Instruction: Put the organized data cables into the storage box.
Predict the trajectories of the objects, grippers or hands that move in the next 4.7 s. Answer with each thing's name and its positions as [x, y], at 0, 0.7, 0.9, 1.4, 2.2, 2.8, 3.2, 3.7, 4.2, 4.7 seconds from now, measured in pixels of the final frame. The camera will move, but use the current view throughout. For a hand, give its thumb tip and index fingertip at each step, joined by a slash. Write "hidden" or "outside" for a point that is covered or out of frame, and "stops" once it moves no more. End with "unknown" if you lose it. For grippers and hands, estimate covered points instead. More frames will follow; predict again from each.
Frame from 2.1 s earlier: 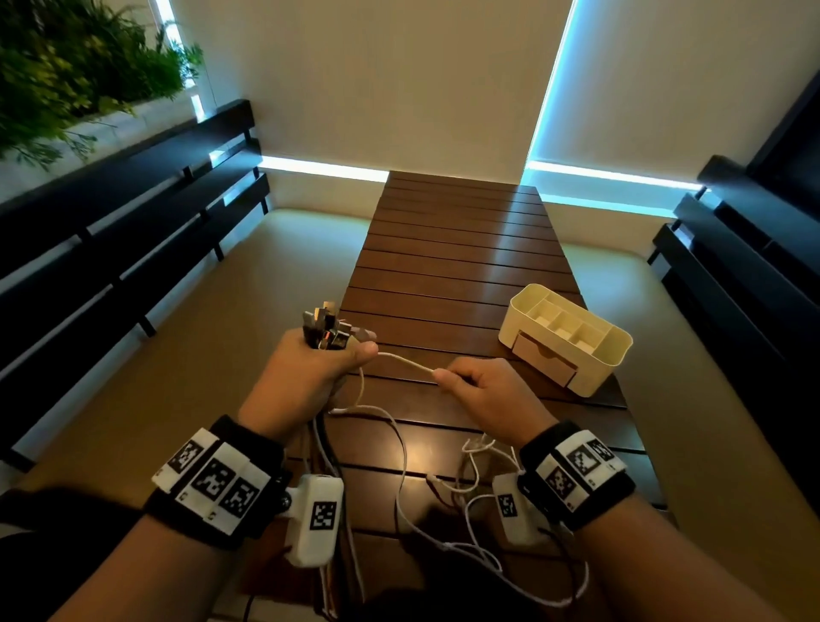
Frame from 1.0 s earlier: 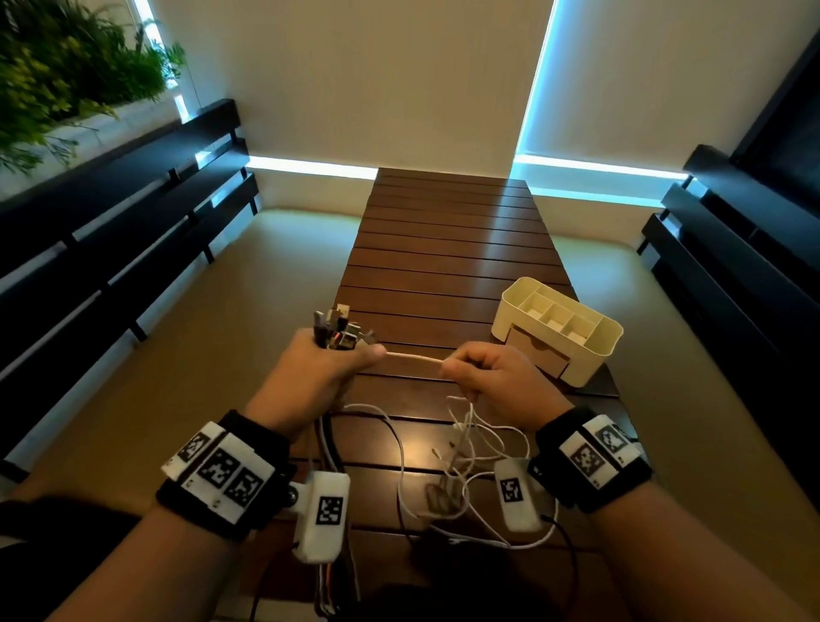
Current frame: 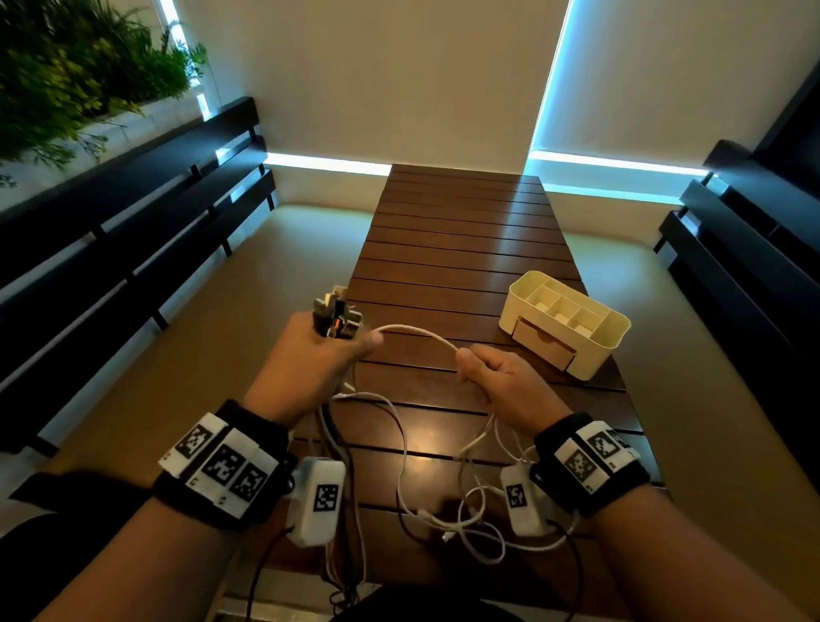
bundle of data cables: [336, 323] [398, 352] [341, 315] [343, 323] [388, 344] [346, 325] [359, 327] [399, 344] [367, 340] [336, 331]
white data cable: [420, 332] [439, 364] [427, 353] [442, 290] [424, 354] [422, 350] [420, 333] [452, 361] [390, 481] [380, 501]
white data cable: [402, 498] [402, 498] [402, 498] [402, 498] [402, 498] [402, 498] [402, 498] [402, 498] [472, 511] [471, 540]
left hand: [378, 334]/[362, 356] [437, 364]/[409, 385] [386, 324]/[370, 348] [378, 331]/[367, 357] [431, 356]/[424, 353] [385, 332]/[373, 357] [395, 326]/[395, 323] [434, 356]/[414, 376] [405, 351]/[397, 367] [374, 334]/[368, 336]
right hand: [458, 352]/[458, 381] [428, 365]/[432, 368] [457, 383]/[461, 380] [453, 344]/[453, 335] [422, 357]/[422, 371] [450, 362]/[459, 384] [448, 351]/[444, 378] [465, 365]/[464, 339] [475, 510]/[478, 534] [468, 571]/[476, 592]

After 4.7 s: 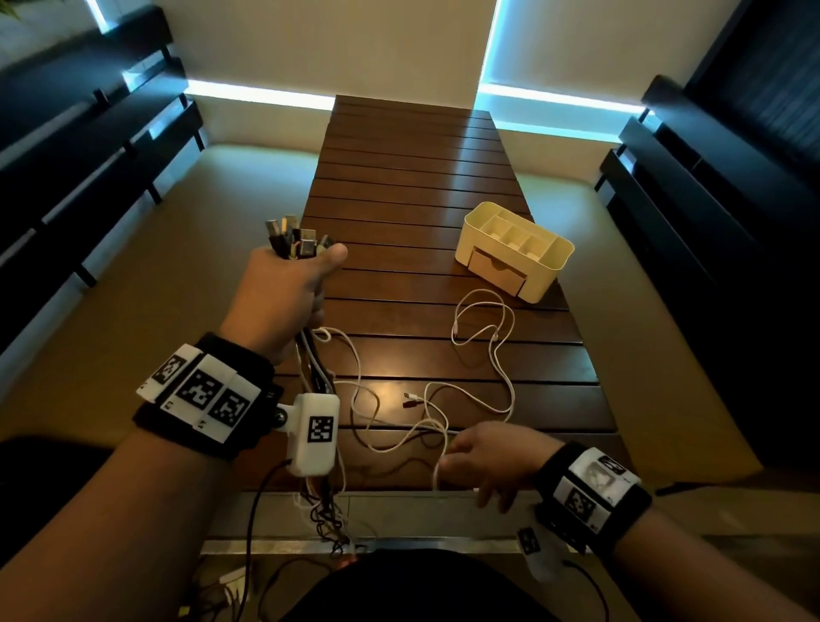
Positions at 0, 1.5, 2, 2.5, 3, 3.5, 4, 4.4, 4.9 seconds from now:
bundle of data cables: [297, 246] [328, 284] [345, 299] [315, 287] [315, 284] [311, 281] [323, 274] [320, 275] [315, 283]
white data cable: [356, 404] [413, 434] [405, 447] [388, 427] [386, 419] [383, 411] [388, 405] [386, 409] [385, 412]
white data cable: [442, 417] [442, 417] [405, 410] [425, 371] [418, 329] [430, 363] [430, 363] [430, 363] [377, 316]
left hand: [337, 248]/[331, 252] [373, 278]/[368, 293] [387, 303]/[384, 325] [357, 286]/[356, 305] [358, 282]/[355, 301] [350, 277]/[349, 296] [362, 273]/[361, 290] [360, 274]/[358, 293] [358, 283]/[355, 298]
right hand: [438, 460]/[446, 477] [418, 377]/[417, 369] [412, 403]/[409, 383] [480, 391]/[486, 389] [412, 370]/[422, 359] [423, 354]/[426, 358] [475, 363]/[470, 360] [468, 386]/[466, 371] [386, 342]/[383, 328]

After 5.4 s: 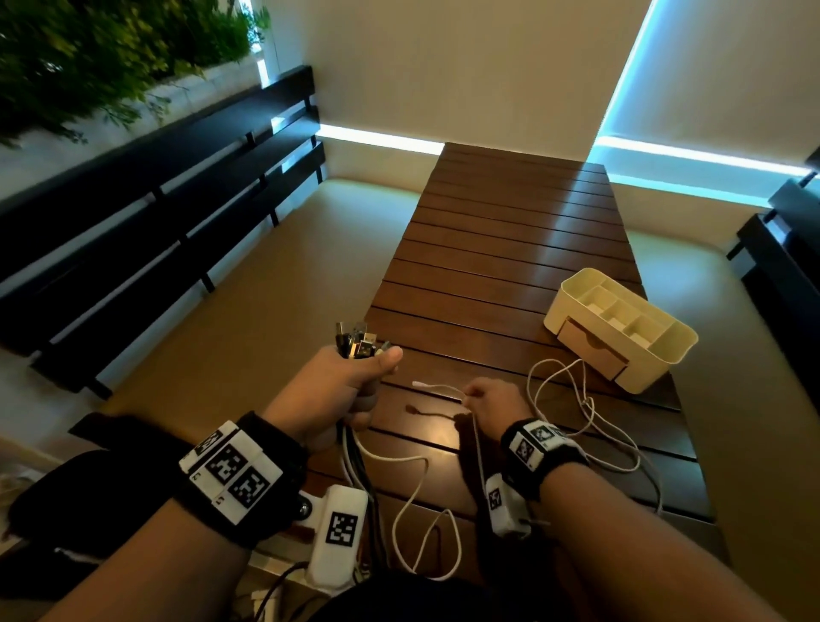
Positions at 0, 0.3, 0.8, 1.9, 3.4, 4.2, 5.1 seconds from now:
bundle of data cables: [359, 348] [384, 340] [403, 345] [343, 324] [393, 337] [421, 360] [394, 347]
white data cable: [414, 494] [429, 493] [442, 501] hidden hidden hidden hidden
white data cable: [471, 421] [491, 419] [503, 426] [444, 411] [455, 394] [445, 417] [455, 437]
left hand: [398, 350]/[393, 367] [425, 343]/[420, 358] [444, 349]/[438, 352] [385, 306]/[381, 327] [426, 354]/[427, 344] [450, 379]/[448, 377] [424, 363]/[422, 356]
right hand: [467, 395]/[461, 396] [481, 384]/[474, 384] [488, 391]/[478, 401] [449, 435]/[440, 446] [477, 405]/[473, 408] [470, 391]/[466, 393] [488, 391]/[482, 394]

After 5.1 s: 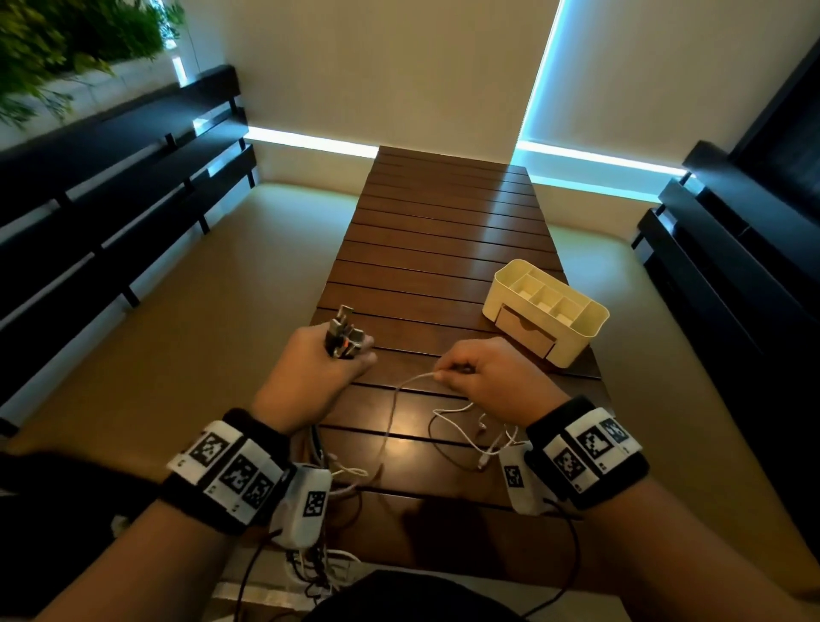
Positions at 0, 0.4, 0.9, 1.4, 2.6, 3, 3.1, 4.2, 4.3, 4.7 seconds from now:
bundle of data cables: [343, 339] [332, 332] [388, 342] [366, 336] [340, 345] [324, 350] [327, 352] [360, 341] [360, 339] [343, 338]
white data cable: [402, 386] [408, 338] [420, 355] [421, 357] hidden hidden hidden hidden hidden hidden
thin white data cable: [464, 430] [464, 430] [464, 430] [464, 430] [464, 430] [464, 430] [447, 421] [443, 383] [440, 380] [452, 400]
left hand: [373, 350]/[371, 345] [372, 346]/[364, 353] [417, 357]/[412, 360] [398, 356]/[389, 364] [388, 352]/[366, 366] [372, 357]/[352, 369] [374, 359]/[356, 371] [401, 348]/[390, 356] [403, 347]/[392, 356] [385, 342]/[375, 352]
right hand: [434, 372]/[429, 375] [450, 348]/[444, 353] [437, 353]/[425, 352] [442, 384]/[435, 390] [353, 528]/[349, 517] [447, 444]/[443, 442] [459, 424]/[454, 424] [481, 377]/[481, 366] [472, 377]/[473, 362] [522, 427]/[517, 422]

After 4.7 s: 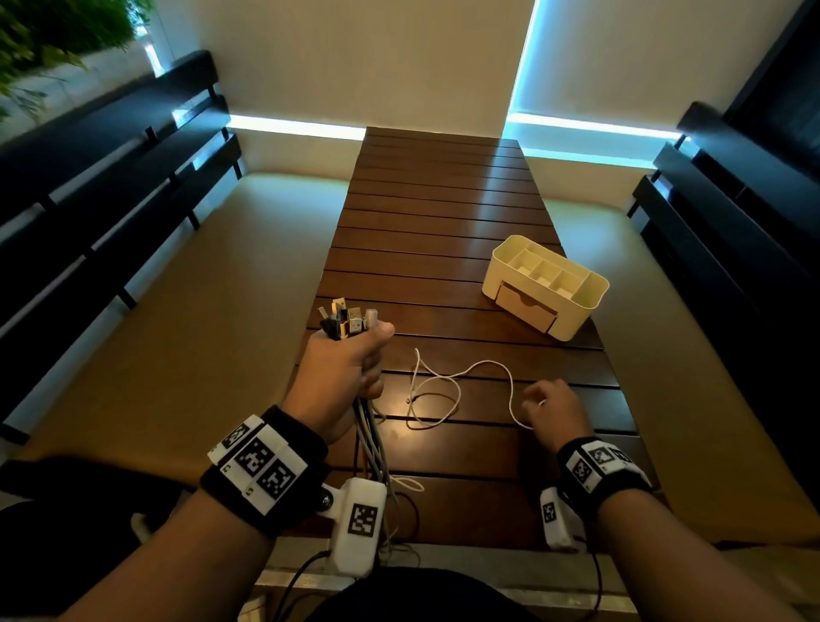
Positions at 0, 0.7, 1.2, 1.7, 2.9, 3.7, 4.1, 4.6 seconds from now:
bundle of data cables: [346, 324] [378, 326] [369, 327] [373, 325] [359, 323] stops
thin white data cable: [459, 380] [476, 380] [471, 381] [472, 380] [465, 379] [463, 385] [463, 385] [458, 380]
left hand: [388, 326]/[380, 337] [420, 329]/[412, 338] [411, 329]/[404, 340] [415, 328]/[408, 340] [402, 325]/[392, 339] stops
right hand: [528, 401]/[523, 398] [538, 413]/[532, 404] [546, 450]/[528, 444] [523, 436]/[519, 432] [536, 409]/[527, 410] [518, 407]/[523, 419] [506, 420]/[505, 420] [484, 454]/[480, 441]

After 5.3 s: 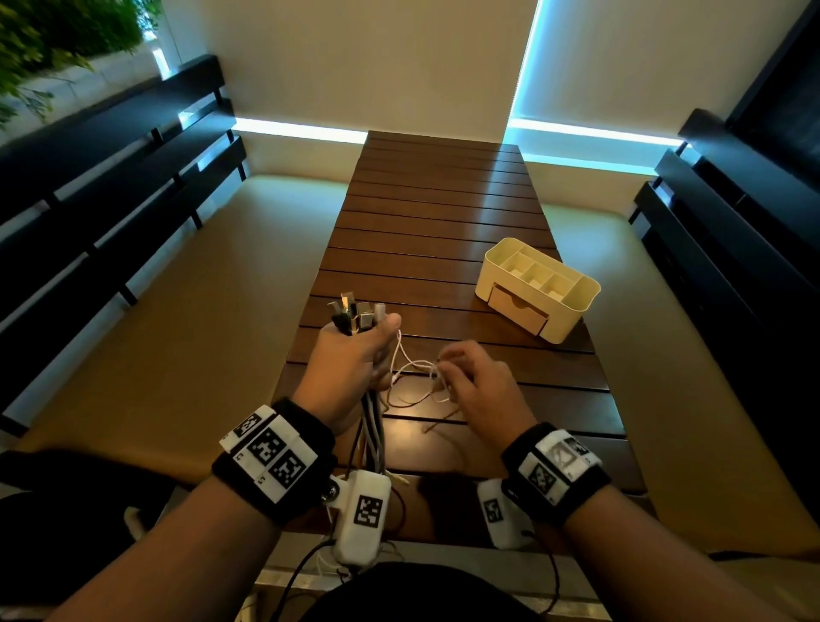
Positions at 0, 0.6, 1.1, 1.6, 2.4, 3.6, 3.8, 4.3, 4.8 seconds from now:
bundle of data cables: [355, 319] [378, 315] [373, 316] [360, 318] [389, 336] [379, 331] [329, 310] [426, 359] [305, 262]
thin white data cable: [418, 377] [425, 349] [415, 374] [402, 386] [418, 420] [443, 431] [415, 340] [447, 471] [414, 347]
left hand: [396, 318]/[384, 336] [411, 306]/[417, 319] [404, 304]/[416, 324] [392, 307]/[406, 320] [431, 357]/[421, 357] [406, 356]/[400, 363] [359, 328]/[361, 331] [450, 387]/[437, 392] [344, 272]/[337, 280]
right hand: [442, 363]/[437, 361] [425, 316]/[421, 307] [413, 323]/[404, 303] [394, 333]/[400, 326] [429, 345]/[418, 347] [437, 335]/[425, 338] [446, 355]/[442, 366] [447, 366]/[447, 381] [469, 419]/[465, 441]

